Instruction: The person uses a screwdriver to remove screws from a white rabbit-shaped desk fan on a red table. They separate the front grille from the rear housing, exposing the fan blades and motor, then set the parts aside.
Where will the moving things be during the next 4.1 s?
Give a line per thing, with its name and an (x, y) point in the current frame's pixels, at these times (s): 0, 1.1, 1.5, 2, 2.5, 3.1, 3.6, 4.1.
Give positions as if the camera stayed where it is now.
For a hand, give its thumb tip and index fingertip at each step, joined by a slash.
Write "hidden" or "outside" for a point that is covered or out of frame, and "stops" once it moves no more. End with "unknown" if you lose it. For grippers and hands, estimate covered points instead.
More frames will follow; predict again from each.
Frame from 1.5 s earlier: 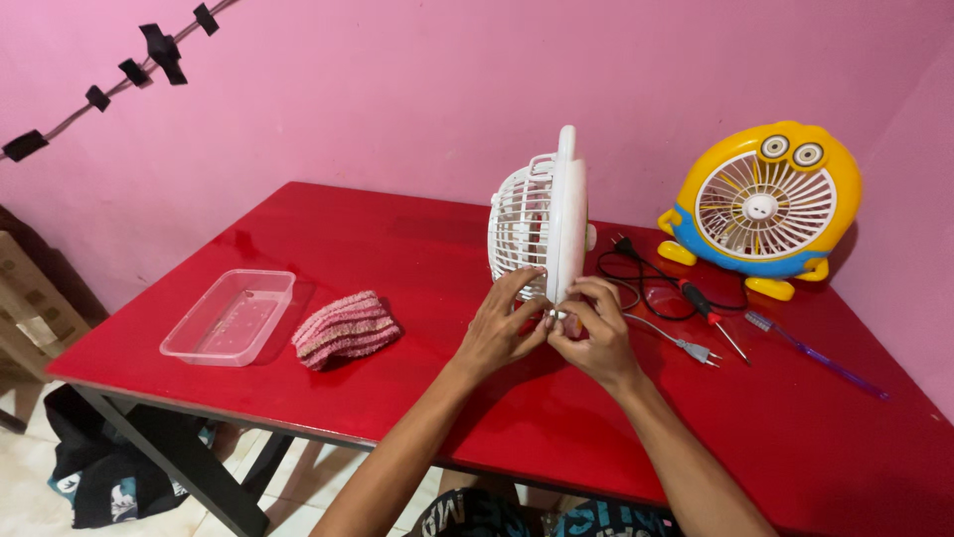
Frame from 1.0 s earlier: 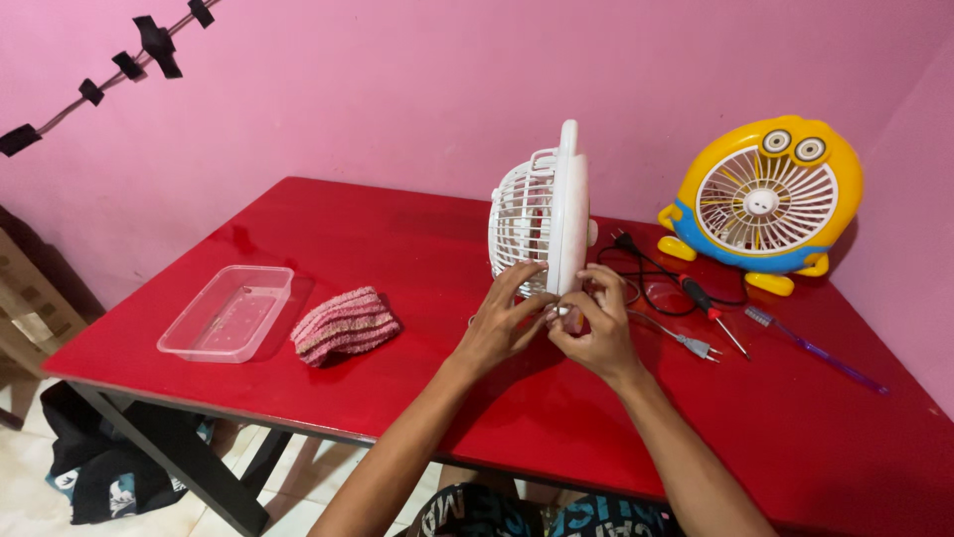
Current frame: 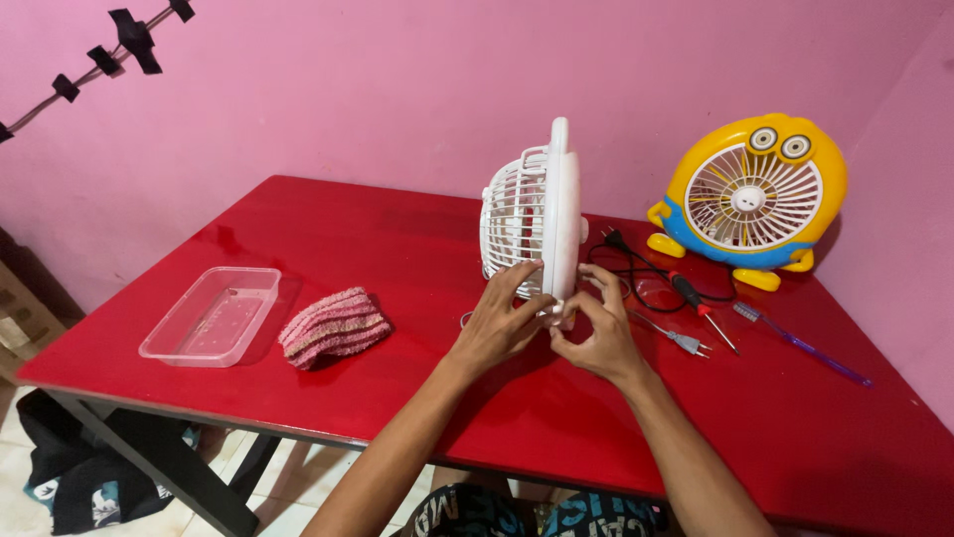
white and green front fan grille: (569, 225) (577, 228) (575, 227) (573, 224) (574, 228) (584, 233) (594, 234) (580, 234)
left hand: (546, 320)/(549, 297) (547, 316)/(550, 295) (552, 306)/(547, 270) (557, 262)/(551, 216) (563, 273)/(551, 220) (562, 281)/(554, 224) (561, 285)/(554, 226) (565, 256)/(555, 205)
right hand: (557, 331)/(567, 311) (567, 315)/(582, 292) (558, 322)/(579, 275) (565, 299)/(589, 257) (556, 232)/(584, 220) (574, 228)/(584, 221) (580, 228)/(597, 217) (565, 221)/(598, 200)

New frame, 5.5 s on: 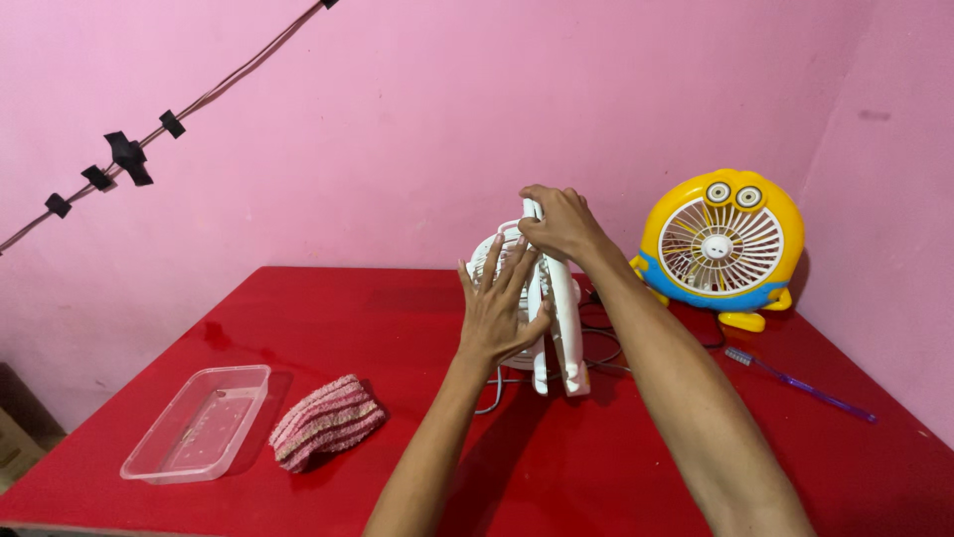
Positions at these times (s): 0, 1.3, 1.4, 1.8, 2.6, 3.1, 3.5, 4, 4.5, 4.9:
left hand: (546, 305)/(534, 247) (547, 305)/(530, 247) (548, 298)/(529, 242) (542, 270)/(526, 222) (544, 281)/(522, 224) (545, 281)/(520, 227) (544, 275)/(522, 226) (543, 275)/(523, 225) (544, 273)/(522, 224) (543, 267)/(515, 210)
right hand: (526, 221)/(524, 188) (529, 199)/(526, 207) (532, 203)/(528, 212) (527, 207)/(528, 212) (532, 223)/(527, 214) (529, 217)/(532, 203) (538, 225)/(527, 204) (535, 234)/(526, 201) (532, 228)/(531, 196) (540, 217)/(530, 216)

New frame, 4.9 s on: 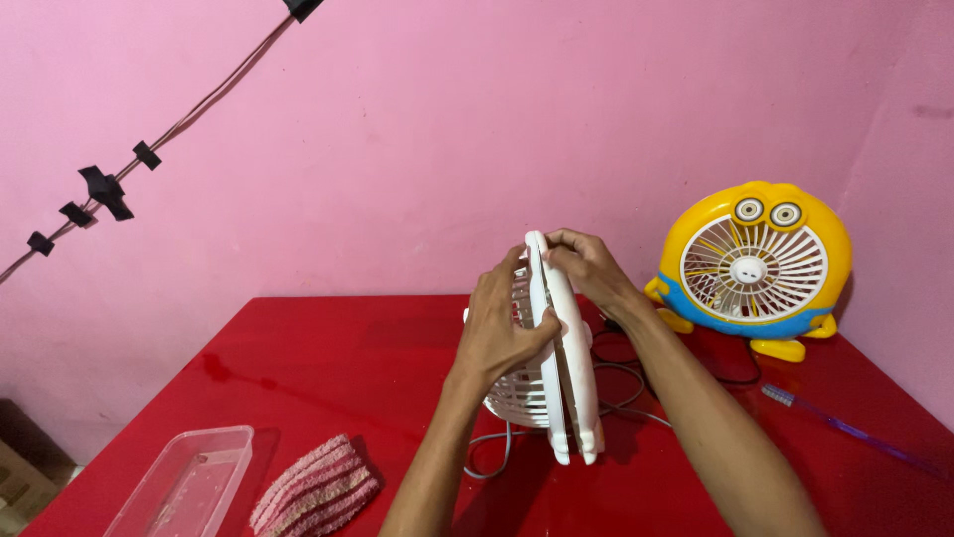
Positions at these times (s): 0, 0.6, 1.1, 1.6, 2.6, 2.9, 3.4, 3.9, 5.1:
white desk fan body with rear cage: (522, 351) (524, 358) (522, 358) (523, 362) (526, 354) (523, 345) (493, 324) (469, 308) (466, 304)
white and green front fan grille: (572, 358) (580, 365) (574, 367) (583, 371) (582, 341) (584, 323) (547, 282) (508, 246) (508, 239)
red and black screwdriver: hidden hidden (724, 383) (724, 383) (741, 405) (715, 358) (563, 271) (446, 139) (472, 152)
left hand: (550, 319)/(516, 249) (547, 297)/(522, 232) (547, 298)/(524, 235) (548, 310)/(530, 242) (542, 287)/(519, 243) (548, 280)/(516, 244) (497, 247)/(485, 223) (460, 235)/(452, 221) (439, 248)/(440, 224)
right hand: (545, 254)/(534, 250) (529, 245)/(533, 255) (526, 244)/(533, 254) (654, 323)/(648, 287) (709, 384)/(711, 355) (686, 337)/(700, 280) (611, 269)/(666, 199) (546, 245)/(597, 221) (512, 274)/(558, 268)

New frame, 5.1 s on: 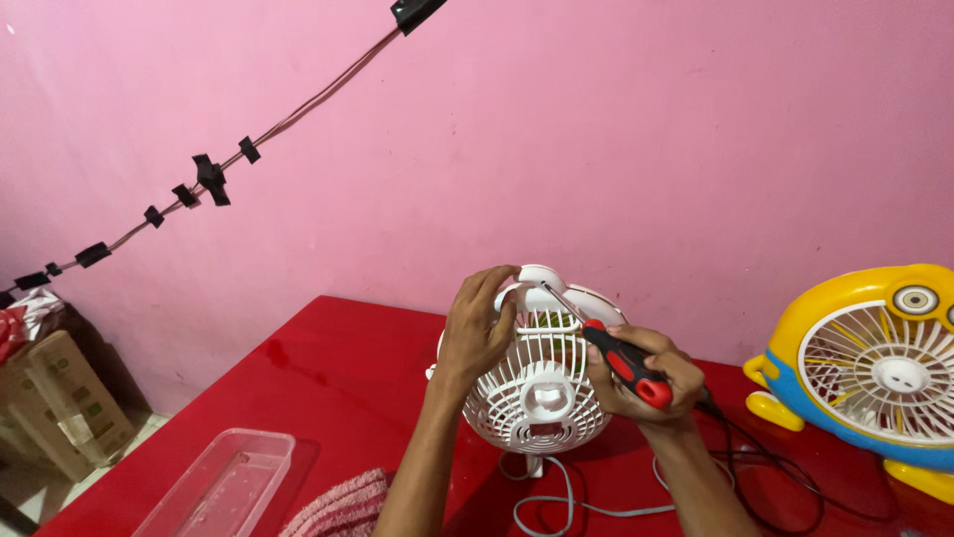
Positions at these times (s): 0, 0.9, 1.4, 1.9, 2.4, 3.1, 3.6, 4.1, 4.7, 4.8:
red and black screwdriver: (605, 346) (606, 357) (600, 338) (655, 330) (670, 324) (663, 322) (661, 318) (643, 320) stops
left hand: (510, 298)/(514, 270) (516, 295)/(504, 271) (506, 307)/(499, 280) (520, 334)/(523, 266) stops
right hand: (592, 347)/(654, 357) (584, 350)/(640, 356) (585, 332)/(633, 333) (625, 329)/(657, 317) (634, 333)/(642, 317) (614, 333)/(631, 315) (624, 328)/(646, 307) (620, 325)/(632, 328) (626, 317)/(630, 331) (627, 320)/(632, 324)

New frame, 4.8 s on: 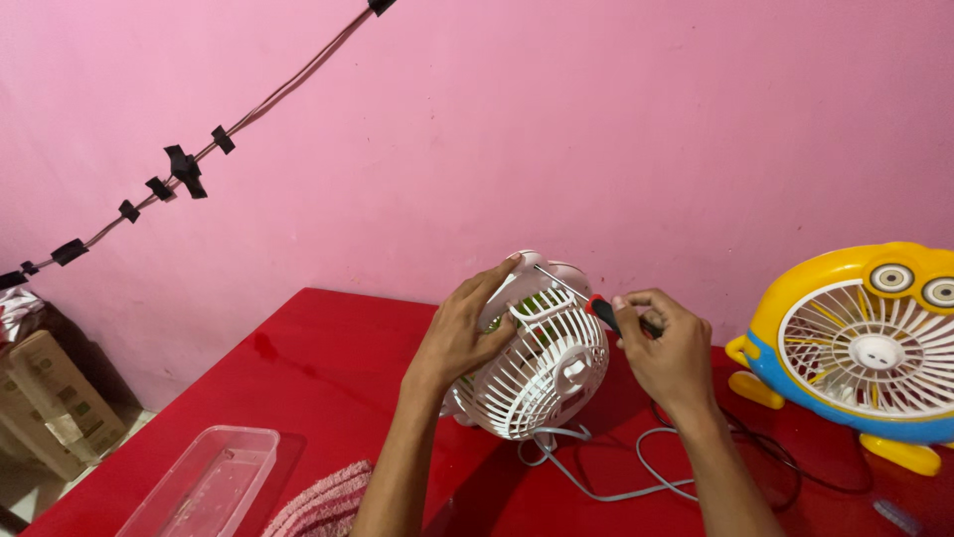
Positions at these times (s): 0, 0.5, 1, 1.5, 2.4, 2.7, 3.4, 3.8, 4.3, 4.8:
white desk fan body with rear cage: (532, 355) (533, 353) (531, 350) (524, 349) (529, 347) (529, 350) (567, 370) (582, 372) (580, 382) (578, 380)
white and green front fan grille: (568, 276) (569, 274) (568, 273) (567, 275) (569, 273) (569, 275) (520, 385) stops
red and black screwdriver: (604, 310) (609, 307) (607, 306) (603, 311) (600, 310) (612, 304) (654, 282) stops
left hand: (507, 319)/(516, 254) (509, 320)/(515, 253) (509, 315)/(501, 263) (512, 319)/(495, 260) (529, 326)/(504, 256) (531, 332)/(509, 260) (587, 357)/(550, 281) (589, 353)/(559, 281) (563, 299)/(561, 260) (551, 295)/(553, 265)
right hand: (614, 303)/(620, 307) (607, 315)/(630, 294) (607, 312)/(627, 287) (596, 318)/(611, 306) (608, 304)/(620, 304) (612, 312)/(634, 293) (681, 293)/(691, 275) (680, 274)/(682, 269) stops

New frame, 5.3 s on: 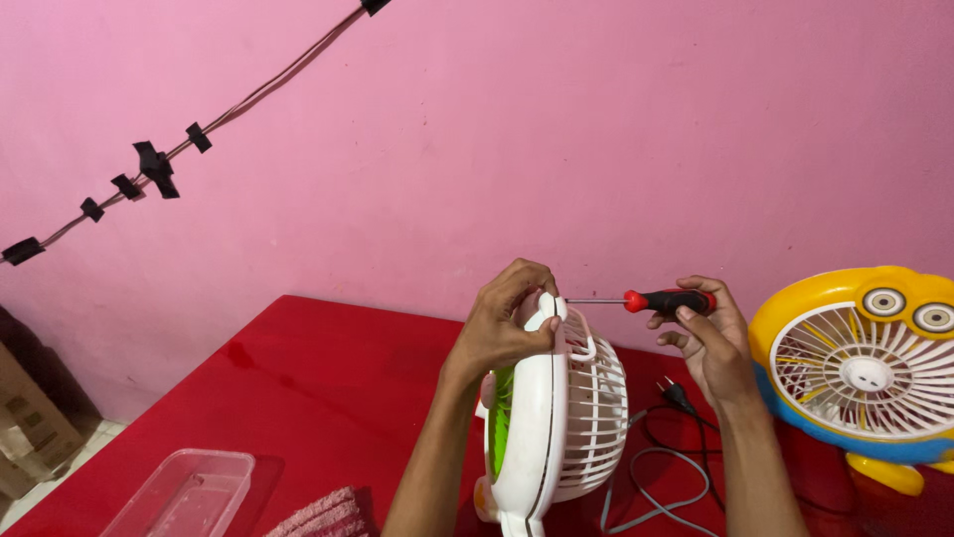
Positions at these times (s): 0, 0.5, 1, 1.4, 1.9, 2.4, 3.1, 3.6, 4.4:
white and green front fan grille: (519, 418) (515, 417) (521, 416) (513, 419) (508, 412) (493, 416) (472, 414) (464, 412) (426, 408)
red and black screwdriver: (650, 301) (645, 302) (649, 302) (647, 309) (649, 311) (644, 319) (645, 322) (669, 326) (664, 389)
left hand: (551, 322)/(551, 296) (545, 329)/(544, 301) (545, 319)/(542, 306) (541, 324)/(539, 311) (528, 319)/(538, 294) (499, 322)/(517, 300) (458, 322)/(484, 294) (442, 325)/(467, 290) (381, 333)/(379, 294)
right hand: (683, 312)/(683, 282) (679, 310)/(678, 283) (681, 308)/(680, 292) (680, 312)/(677, 296) (686, 308)/(677, 306) (652, 337)/(677, 333) (665, 323)/(670, 299) (686, 325)/(695, 310) (662, 374)/(668, 369)

